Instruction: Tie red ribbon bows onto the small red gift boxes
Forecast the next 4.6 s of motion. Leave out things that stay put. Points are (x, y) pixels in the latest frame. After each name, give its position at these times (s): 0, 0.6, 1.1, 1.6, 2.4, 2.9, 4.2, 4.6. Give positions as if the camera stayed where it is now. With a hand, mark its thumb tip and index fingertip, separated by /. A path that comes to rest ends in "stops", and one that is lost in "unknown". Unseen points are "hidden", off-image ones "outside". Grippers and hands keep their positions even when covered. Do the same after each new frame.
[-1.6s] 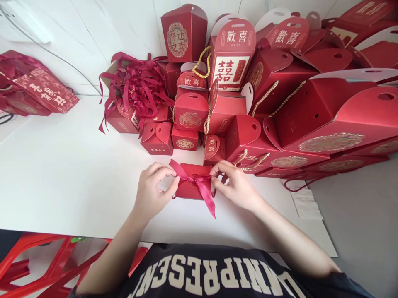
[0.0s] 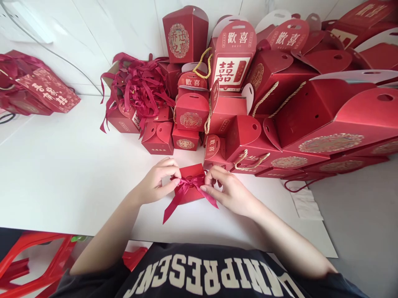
red satin ribbon: (188, 183) (188, 179) (189, 180) (194, 183) (194, 186) (195, 187) (196, 179) (197, 179)
left hand: (180, 178)/(176, 187) (183, 171)/(173, 181) (183, 169)/(170, 181) (186, 170)/(174, 180) (196, 192)/(181, 185) (196, 193)/(186, 187) (188, 171)/(185, 184) (190, 170)/(181, 182)
right hand: (204, 186)/(209, 189) (212, 195)/(201, 190) (213, 175)/(225, 189) (216, 190)/(227, 204) (202, 183)/(210, 192) (205, 181)/(212, 191) (215, 179)/(221, 184) (215, 182)/(229, 196)

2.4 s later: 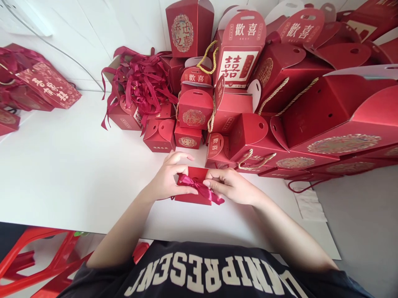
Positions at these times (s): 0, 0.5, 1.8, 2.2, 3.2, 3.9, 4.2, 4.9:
small red gift box: (195, 186) (195, 186) (200, 180) (199, 181) (197, 181) (198, 177) stops
red satin ribbon: (197, 185) (198, 186) (198, 178) (200, 178) (198, 178) (200, 174) (200, 174) (203, 175)
left hand: (198, 191)/(183, 183) (198, 192)/(188, 186) (190, 170)/(187, 182) (192, 169)/(183, 181) (197, 186)/(184, 180) (197, 181)/(184, 175) (195, 169)/(183, 176) (197, 169)/(180, 174)
right hand: (204, 182)/(213, 191) (208, 181)/(215, 190) (218, 178)/(223, 184) (218, 181)/(232, 196) (208, 177)/(212, 182) (211, 171)/(216, 180) (216, 167)/(212, 176) (219, 186)/(221, 203)

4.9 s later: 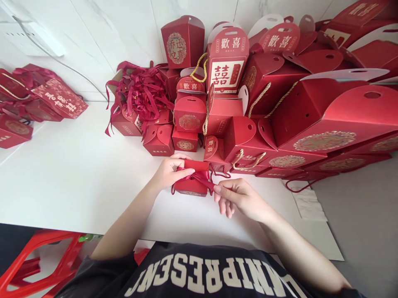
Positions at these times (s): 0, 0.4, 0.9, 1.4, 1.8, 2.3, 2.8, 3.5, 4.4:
red satin ribbon: (199, 176) (198, 175) (194, 173) (192, 172) (180, 181) (176, 180) (195, 171) (194, 179) (198, 181)
left hand: (194, 170)/(178, 176) (196, 174)/(178, 176) (195, 173)/(187, 172) (189, 175)/(188, 172) (185, 169)/(182, 171) (191, 167)/(181, 175) (195, 164)/(187, 172) (196, 187)/(182, 181) (197, 186)/(176, 175)
right hand: (214, 186)/(216, 202) (226, 200)/(222, 201) (201, 175)/(207, 183) (203, 165)/(203, 161) (179, 195)/(181, 183) (184, 195)/(182, 195) (187, 203)/(175, 199) (203, 182)/(201, 178) (204, 172)/(214, 181)

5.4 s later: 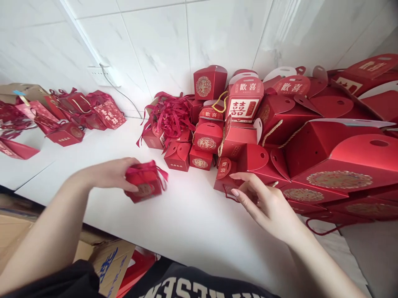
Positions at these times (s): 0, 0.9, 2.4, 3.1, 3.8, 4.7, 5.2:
small red gift box: (144, 183) (99, 133) stops
red satin ribbon: (147, 168) (91, 125) stops
small red gift box: (178, 156) (178, 154) (202, 182) (196, 180) (201, 176) stops
red satin ribbon: hidden hidden hidden hidden (198, 135) (199, 140) (229, 183)
left hand: (141, 188)/(142, 169) (182, 155)/(173, 143) (197, 187)/(201, 174) (183, 134)/(184, 134) (191, 139)/(193, 139) (144, 107)/(156, 122) (174, 116)/(176, 129)
right hand: (237, 193)/(233, 181) (236, 190)/(228, 182) (209, 200)/(211, 208) (206, 180)/(206, 186) (207, 176)/(205, 156) (228, 177)/(217, 189) (313, 282)/outside

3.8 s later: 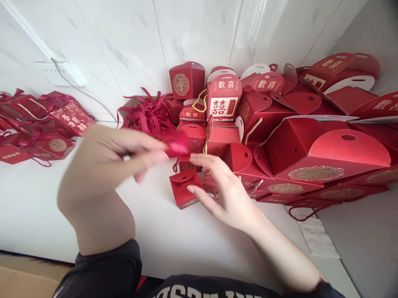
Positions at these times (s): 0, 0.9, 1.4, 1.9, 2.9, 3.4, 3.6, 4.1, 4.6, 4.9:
red satin ribbon: (175, 145) (178, 150) (216, 197) (218, 182) (237, 189) outside (280, 280) (264, 232) (205, 218) (204, 217)
left hand: (167, 151)/(171, 150) (105, 116)/(124, 132) (149, 122)/(154, 136) (194, 181)/(199, 174) (235, 207)/(232, 210) outside/(220, 294) (199, 210)/(199, 210) (178, 184)/(179, 194) (179, 186)/(175, 198) (179, 189)/(176, 200)
right hand: (192, 189)/(188, 166) (215, 187)/(203, 204) outside (277, 182)/(247, 163) (253, 163)/(231, 163) unknown

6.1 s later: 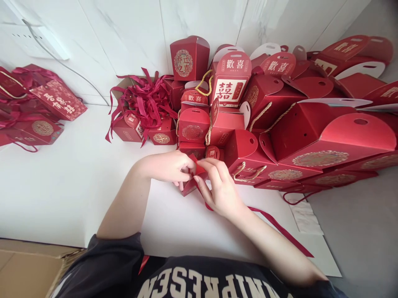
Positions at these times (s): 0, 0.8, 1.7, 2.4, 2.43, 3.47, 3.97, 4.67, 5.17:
red satin ribbon: (209, 206) (194, 179) (195, 189) (195, 189) (195, 189) (195, 189) (195, 189) (199, 183) (203, 181)
left hand: (189, 181)/(190, 184) (182, 167)/(182, 167) (177, 155)/(183, 154) (176, 156)/(183, 153) (176, 157)/(183, 153) (184, 152)/(183, 157) (187, 151)/(183, 158) (174, 157)/(179, 149) (186, 177)/(174, 177)
right hand: (198, 178)/(197, 165) (192, 167)/(186, 168) (189, 173)/(183, 171) (190, 171)/(184, 172) (189, 171)/(184, 171) (186, 171)/(182, 163) (186, 172)/(181, 166) (211, 188)/(209, 189) (203, 185)/(206, 190)

